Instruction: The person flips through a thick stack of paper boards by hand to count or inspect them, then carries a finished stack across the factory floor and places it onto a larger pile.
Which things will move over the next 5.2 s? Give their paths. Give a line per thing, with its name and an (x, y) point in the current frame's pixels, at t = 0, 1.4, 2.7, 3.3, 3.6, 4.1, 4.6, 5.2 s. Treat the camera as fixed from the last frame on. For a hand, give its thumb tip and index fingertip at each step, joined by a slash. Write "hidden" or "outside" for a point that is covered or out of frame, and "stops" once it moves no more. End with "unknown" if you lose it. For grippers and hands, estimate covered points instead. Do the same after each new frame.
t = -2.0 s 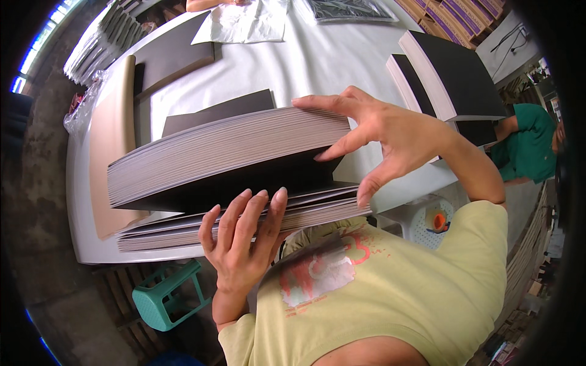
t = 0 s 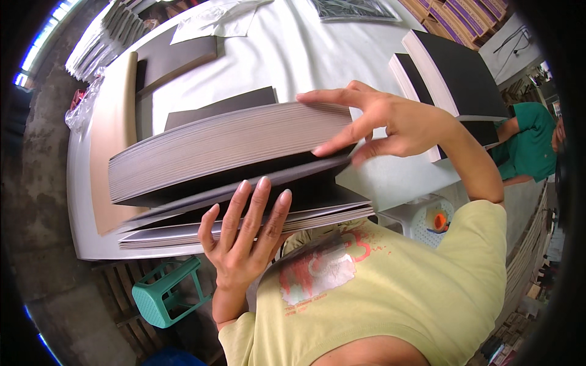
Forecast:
thick stack of black paper boards: (233, 156) (234, 167) (411, 152) (432, 186) (439, 166) (422, 162) (416, 165) (507, 102)
thin bunch of black paper boards: hidden hidden (242, 168) (228, 145) stops
left hand: (287, 220)/(283, 194) (298, 230)/(275, 194) (264, 145)/(252, 126) (324, 113)/(341, 92) (346, 87)/(360, 77) (361, 96)/(378, 75) (374, 128)/(373, 105) (480, 19)/(454, 16)
right hand: (358, 169)/(327, 159) (364, 194)/(337, 180) (457, 224)/(485, 182) (465, 251)/(492, 227) (455, 233)/(479, 219) (420, 234)/(441, 218) (415, 226)/(425, 216) (509, 186)/(500, 171)

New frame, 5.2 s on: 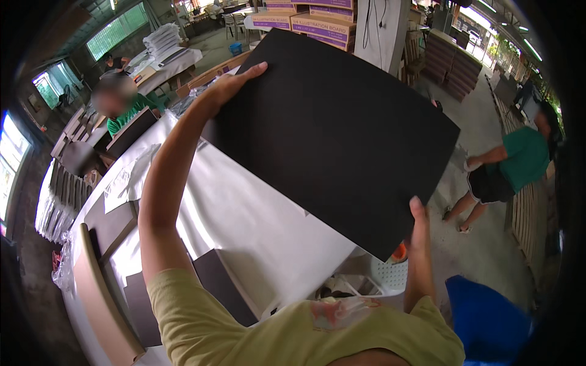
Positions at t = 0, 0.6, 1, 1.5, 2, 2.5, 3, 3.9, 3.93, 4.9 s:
thick stack of black paper boards: (334, 137) (330, 124) (295, 122) stops
thick stack of black paper boards: (220, 284) (220, 284) (220, 284) (220, 284) (223, 315) (193, 301) (148, 278) (166, 308) (168, 308) (172, 310)
thin bunch of black paper boards: (146, 307) (146, 307) (146, 307) (146, 307) (173, 304) hidden hidden hidden hidden hidden
left hand: (266, 67)/(260, 81) (290, 73)/(279, 75) (266, 81)/(254, 66) (145, 314)/(125, 319) (157, 310)/(157, 307) (149, 315)/(164, 307) (114, 319)/(121, 307) (110, 321)/(107, 308) (110, 323)/(107, 308) (137, 343)/(113, 333)
right hand: (412, 205)/(403, 187) (375, 161)/(368, 158) (379, 181)/(361, 184) (285, 268)/(280, 265) (245, 259)/(241, 266) (223, 275)/(231, 269) (173, 294)/(180, 256) (207, 318)/(203, 273) (215, 320)/(209, 275) (215, 316)/(218, 283)

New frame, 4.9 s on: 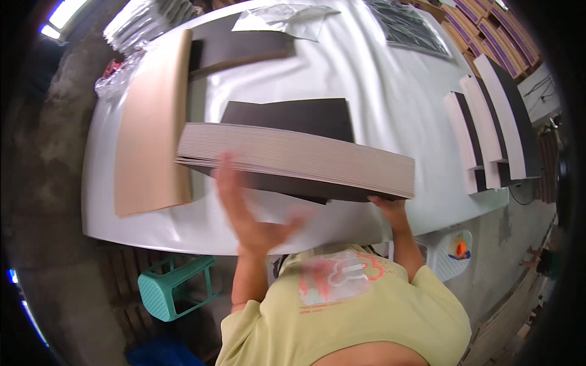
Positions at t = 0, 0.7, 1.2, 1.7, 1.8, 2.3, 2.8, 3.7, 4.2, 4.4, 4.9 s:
thick stack of black paper boards: (298, 167) (305, 172) (311, 165) stops
left hand: (281, 195)/(225, 159) (340, 211)/(348, 156) (348, 222)/(340, 165) (331, 223)/(340, 170) (334, 221)/(340, 169) (336, 226)/(348, 176) (328, 228)/(346, 177) (322, 227)/(345, 180) (324, 225)/(346, 176) stops
right hand: (366, 202)/(381, 170) (395, 170)/(366, 143) (401, 172)/(369, 125) (403, 176)/(370, 128) (404, 173)/(371, 128) (400, 162)/(377, 123) (409, 182)/(374, 122) (415, 138)/(393, 135) (411, 164)/(393, 148) (412, 172)/(394, 148) (412, 177)/(394, 152)

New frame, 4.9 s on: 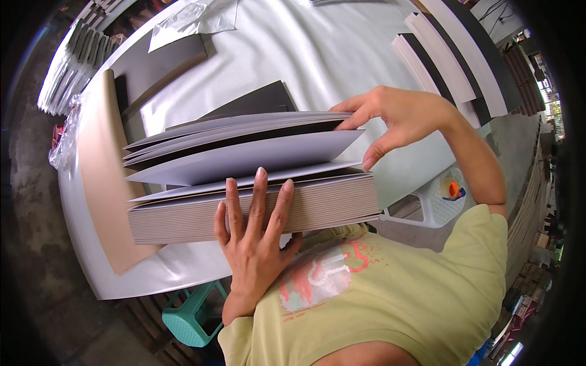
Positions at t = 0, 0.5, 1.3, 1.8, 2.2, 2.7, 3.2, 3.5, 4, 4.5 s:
left hand: (289, 236)/(289, 185) (293, 236)/(290, 187) (290, 233)/(290, 189) (295, 234)/(301, 195) (297, 234)/(300, 199) (296, 230)/(299, 189) (293, 233)/(299, 194) unknown
right hand: (367, 162)/(339, 138) (361, 141)/(329, 131) (363, 147)/(327, 127) (373, 186)/(325, 123) (366, 149)/(332, 121) (367, 131)/(344, 134) (369, 167)/(344, 140) (365, 152)/(343, 136) (361, 159)/(334, 133) (366, 157)/(335, 134)

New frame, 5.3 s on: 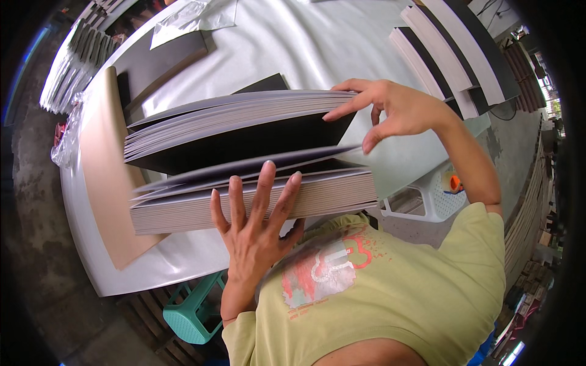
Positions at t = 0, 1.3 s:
right hand: (366, 152)/(333, 119) (361, 134)/(343, 127)

